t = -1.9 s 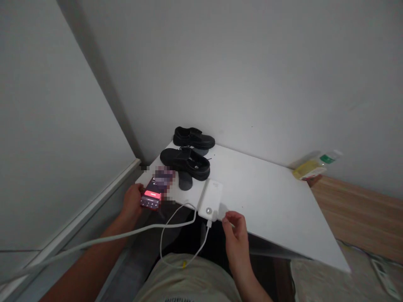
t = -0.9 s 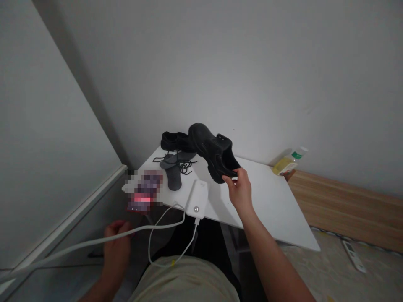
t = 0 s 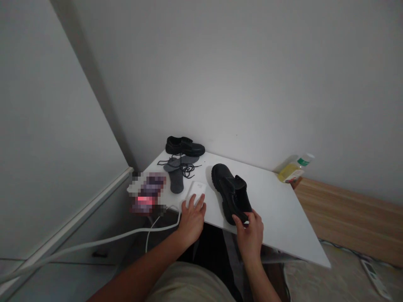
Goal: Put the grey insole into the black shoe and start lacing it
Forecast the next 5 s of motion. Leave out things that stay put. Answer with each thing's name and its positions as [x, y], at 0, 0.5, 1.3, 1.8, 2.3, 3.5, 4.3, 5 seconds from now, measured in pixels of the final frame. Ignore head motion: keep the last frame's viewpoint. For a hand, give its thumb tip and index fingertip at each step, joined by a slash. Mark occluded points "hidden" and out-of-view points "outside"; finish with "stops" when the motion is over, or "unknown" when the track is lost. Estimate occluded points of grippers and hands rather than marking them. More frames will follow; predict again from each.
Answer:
black shoe: [231, 193] [225, 192] [220, 193] [220, 193] [222, 194] [214, 191] [206, 188] [201, 170]
white power bank: [195, 196] [189, 194] [189, 194] [189, 194] [189, 194] [187, 187] [184, 187] [180, 188]
phone in red case: [149, 195] [149, 195] [147, 193] [146, 188] [148, 185] stops
left hand: [200, 217]/[206, 206] [166, 239]/[174, 237] [148, 212]/[131, 203] [147, 204]/[132, 194] [158, 236]/[155, 238] [188, 204]/[193, 190] [189, 217]/[193, 200] [161, 249]/[173, 243]
right hand: [236, 215]/[241, 215] [228, 212]/[234, 212] [224, 212]/[232, 208] [226, 212]/[231, 205] [224, 216]/[230, 213] [207, 213]/[212, 211] [207, 211]/[217, 202] [163, 183]/[172, 161]

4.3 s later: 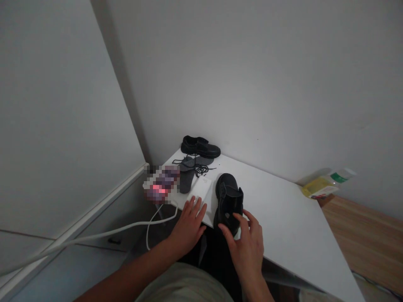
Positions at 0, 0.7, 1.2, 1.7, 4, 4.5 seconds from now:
black shoe: [229, 202] [228, 184] stops
grey insole: [186, 177] [185, 180] [185, 183] [194, 175] [206, 169] [206, 169]
black shoelace: [184, 162] [184, 162] [184, 162] [189, 154] [224, 144] [221, 153]
left hand: [202, 225]/[207, 207] [174, 257]/[186, 254] [169, 256]/[180, 252] [174, 258]/[186, 255] [188, 148]/[195, 145] [195, 154]/[189, 155]
right hand: [224, 224]/[235, 214] [177, 184]/[187, 161] [177, 185]/[188, 164] [196, 164]/[196, 159] [237, 139]/[233, 140] [219, 156]/[220, 149]

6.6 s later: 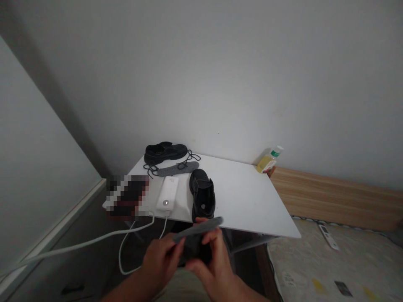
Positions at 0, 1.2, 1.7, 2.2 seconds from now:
black shoe: [202, 194] [206, 202] stops
grey insole: [198, 228] [224, 186] [212, 197] hidden
right hand: [187, 259]/[200, 240] [235, 201]/[236, 202] [220, 205]/[221, 207] unknown

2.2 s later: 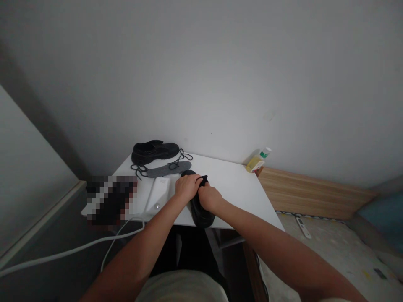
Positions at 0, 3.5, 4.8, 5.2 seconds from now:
black shoe: [200, 203] [203, 192] [208, 222] [206, 217]
left hand: [201, 179]/[200, 181] [203, 220]/[205, 217] [199, 202]/[211, 208] [196, 198]/[210, 202]

